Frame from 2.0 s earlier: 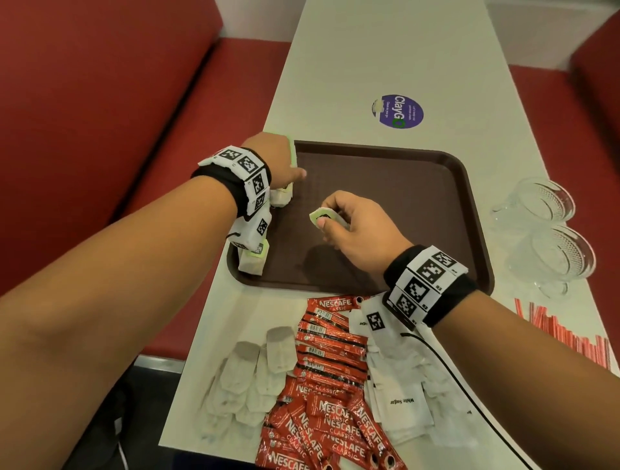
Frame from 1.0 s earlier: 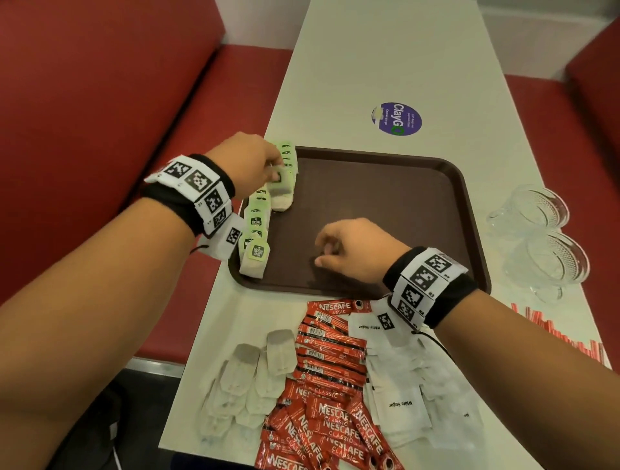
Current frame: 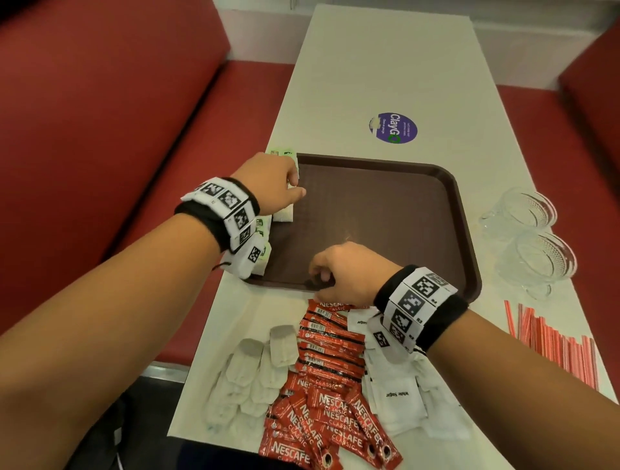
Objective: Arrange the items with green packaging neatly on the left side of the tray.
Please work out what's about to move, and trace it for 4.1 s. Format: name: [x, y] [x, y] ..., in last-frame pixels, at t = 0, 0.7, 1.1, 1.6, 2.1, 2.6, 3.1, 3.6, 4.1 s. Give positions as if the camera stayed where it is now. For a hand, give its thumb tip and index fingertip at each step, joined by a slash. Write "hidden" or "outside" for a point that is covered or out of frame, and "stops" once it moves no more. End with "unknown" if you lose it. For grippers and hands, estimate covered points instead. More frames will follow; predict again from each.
green-tagged tea bag: [283, 345] [283, 345] [283, 345] [277, 338] [292, 327] [299, 301] [306, 271] [295, 216] [282, 210]
green-tagged tea bag: hidden hidden hidden hidden [317, 328] [329, 326] [333, 283] [341, 239] [345, 227]
pile of red Nescafe sachets: [327, 388] [304, 386] [312, 367] [316, 373] [326, 381] stops
left hand: [305, 191]/[293, 188] [270, 417]/[265, 385] [277, 387]/[278, 359] [266, 332]/[265, 330] [291, 332]/[288, 310] [294, 316]/[288, 314] [299, 288]/[299, 275] [290, 207]/[298, 207] [279, 197]/[277, 196]
right hand: [316, 294]/[312, 276] outside/[298, 385] [300, 439]/[301, 363] [292, 427]/[301, 353] [326, 319]/[318, 313] [333, 323]/[324, 308] [311, 275]/[311, 272] [319, 241]/[325, 233] [333, 227]/[339, 235]

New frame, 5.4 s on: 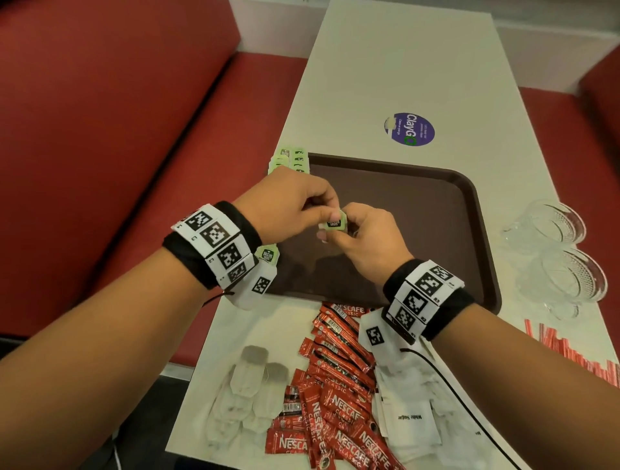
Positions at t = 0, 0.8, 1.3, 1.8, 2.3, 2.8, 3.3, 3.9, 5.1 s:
green-tagged tea bag: [333, 222] [288, 226] [285, 233] [285, 233] [285, 233] [285, 233] [285, 233] hidden hidden
green-tagged tea bag: [249, 370] [249, 370] [249, 370] [249, 370] [246, 361] [249, 324] [284, 279] [288, 233] [286, 235]
green-tagged tea bag: [271, 390] [271, 390] [271, 390] [268, 386] [264, 382] [294, 329] [309, 289] [339, 269] [324, 269]
left hand: [337, 214]/[334, 214] [303, 209]/[288, 205] [309, 224]/[289, 219] [244, 407]/[251, 376] [244, 376]/[254, 365] [243, 325]/[251, 322] [283, 285]/[288, 281] [286, 227]/[275, 222] [274, 255]/[255, 244]
right hand: [318, 232]/[335, 235] [320, 299]/[317, 294] [320, 301]/[317, 294] [265, 419]/[266, 380] [264, 390]/[269, 379] [288, 334]/[297, 336] [285, 290]/[288, 298] [334, 269]/[334, 279] [318, 262]/[325, 266]

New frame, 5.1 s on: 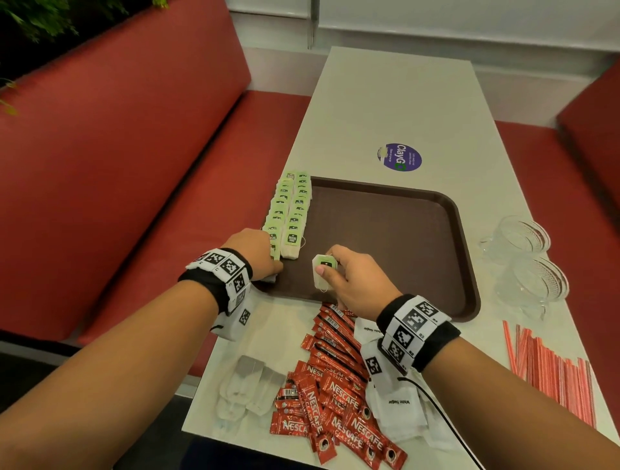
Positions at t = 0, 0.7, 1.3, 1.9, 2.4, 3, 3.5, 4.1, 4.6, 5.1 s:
green-tagged tea bag: [324, 270] [307, 255] [292, 254] [290, 252] [290, 252] [290, 252] [290, 252] [290, 252] hidden hidden
green-tagged tea bag: hidden hidden hidden hidden hidden [254, 363] [261, 324] [291, 295] [292, 252] [287, 255]
green-tagged tea bag: hidden hidden hidden hidden hidden [269, 368] [295, 328] [312, 304] [327, 289] [336, 275]
left hand: [280, 262]/[263, 253] [308, 242]/[302, 243] [298, 236]/[289, 234] [288, 267]/[286, 265] [242, 412]/[246, 381] [249, 377]/[255, 372] [252, 309]/[254, 315] [298, 302]/[297, 300] [284, 241]/[286, 243] [286, 241]/[275, 241]
right hand: [318, 264]/[325, 269] [312, 268]/[317, 264] [329, 297]/[323, 294] [304, 311]/[303, 296] [260, 425]/[259, 391] [270, 371]/[272, 362] [293, 330]/[296, 331] [294, 302]/[299, 308] [317, 293]/[318, 282] [332, 278]/[335, 284]

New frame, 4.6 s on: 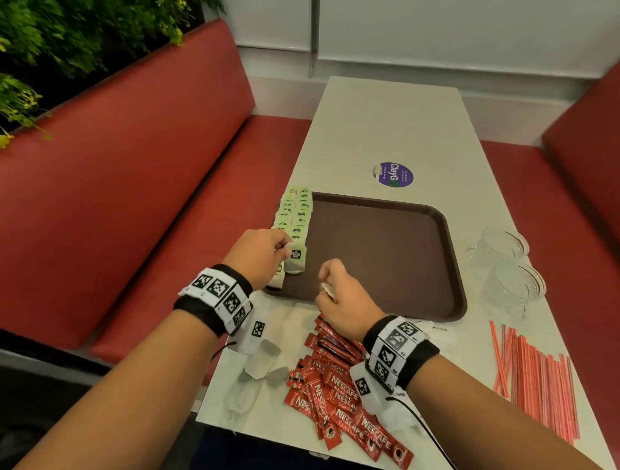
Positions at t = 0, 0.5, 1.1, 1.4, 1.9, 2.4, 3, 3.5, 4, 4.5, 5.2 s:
green-tagged tea bag: [327, 290] [336, 278] [331, 278] [331, 271] [300, 249] [292, 271] [288, 274] [288, 274] [288, 274] [288, 274] hidden
green-tagged tea bag: [243, 392] [243, 392] [243, 392] [243, 392] [243, 392] [243, 392] [243, 392] [243, 392] [255, 373] [281, 329] [295, 262]
green-tagged tea bag: [262, 359] [262, 359] [262, 359] [262, 359] [262, 359] [262, 359] [262, 359] [260, 362] [281, 329] [304, 294] [331, 273]
left hand: [289, 248]/[290, 250] [290, 250]/[280, 250] [303, 265]/[288, 258] [326, 242]/[314, 255] [295, 242]/[294, 243] [293, 256]/[288, 250] [279, 279]/[268, 278] [236, 420]/[247, 388] [250, 383]/[260, 371] [281, 322]/[287, 322] [290, 251]/[295, 253]
right hand: [319, 294]/[320, 283] [332, 281]/[335, 286] [329, 276]/[328, 279] [329, 270]/[331, 276] [316, 278]/[316, 261] [292, 343]/[290, 324] [271, 376]/[269, 348] [266, 366]/[262, 353] [274, 339]/[271, 336] [304, 301]/[297, 288] [321, 286]/[324, 264]

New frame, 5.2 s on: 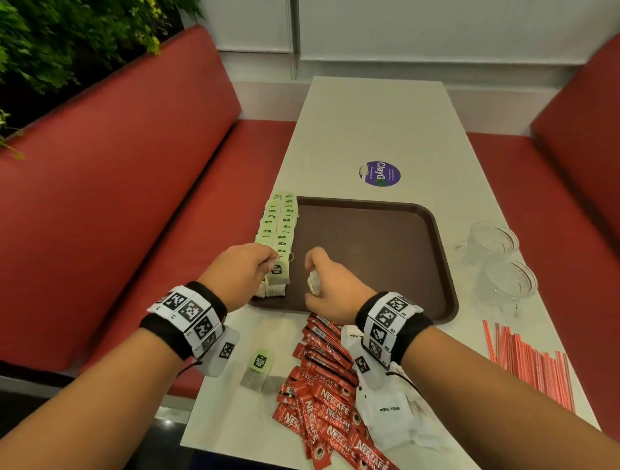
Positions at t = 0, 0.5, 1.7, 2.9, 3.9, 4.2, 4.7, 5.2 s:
green-tagged tea bag: [278, 271] [275, 288] [277, 283] hidden hidden hidden hidden hidden
green-tagged tea bag: [314, 282] [316, 283] [290, 259] [272, 290] hidden hidden hidden hidden
green-tagged tea bag: [257, 370] [257, 370] [257, 370] [257, 370] [252, 322] [273, 298] [269, 285] [274, 287]
green-tagged tea bag: [273, 385] [273, 385] [273, 385] [273, 385] [290, 326] [296, 308] [314, 299] [316, 298]
left hand: [272, 261]/[277, 263] [272, 278]/[273, 271] [284, 250]/[288, 251] [262, 356]/[266, 334] [264, 338]/[263, 320] [278, 308]/[278, 302] [270, 282]/[274, 279] [280, 293]/[270, 265]
right hand: [305, 295]/[307, 272] [316, 287]/[317, 287] [302, 288]/[301, 275] [279, 357]/[284, 334] [295, 323]/[277, 312] [282, 311]/[289, 310] [315, 317]/[301, 282] [314, 300]/[315, 299]

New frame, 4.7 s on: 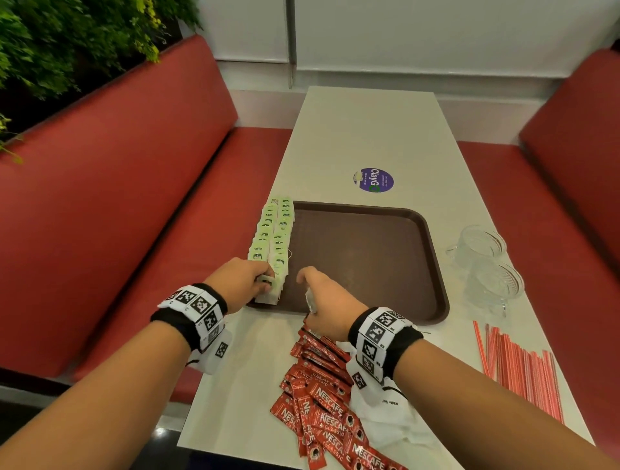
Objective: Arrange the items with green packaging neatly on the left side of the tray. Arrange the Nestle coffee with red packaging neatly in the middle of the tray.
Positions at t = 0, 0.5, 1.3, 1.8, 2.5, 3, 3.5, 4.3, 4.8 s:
green-tagged tea bag: [310, 300] [312, 299] [272, 266] [251, 286] [251, 284] [251, 284] [251, 284] [251, 284] hidden
red Nescafe sachet: hidden hidden hidden hidden hidden [336, 438] [335, 425] [329, 328] [328, 261]
red Nescafe sachet: hidden hidden hidden hidden [378, 469] [379, 469] [355, 434] [349, 322] [356, 270]
left hand: [267, 284]/[271, 281] [276, 295]/[267, 268] [265, 261]/[269, 260] [256, 295]/[251, 273] [312, 390]/[312, 374] [330, 448]/[341, 421] [331, 434]/[327, 421] [327, 327]/[329, 323] [318, 258]/[321, 259]
right hand: [311, 318]/[297, 284] [310, 302]/[311, 300] [306, 303]/[306, 291] [326, 309]/[316, 308] [338, 397]/[351, 385] [357, 462]/[376, 439] [358, 442]/[368, 436] [342, 325]/[341, 323] [344, 276]/[345, 268]

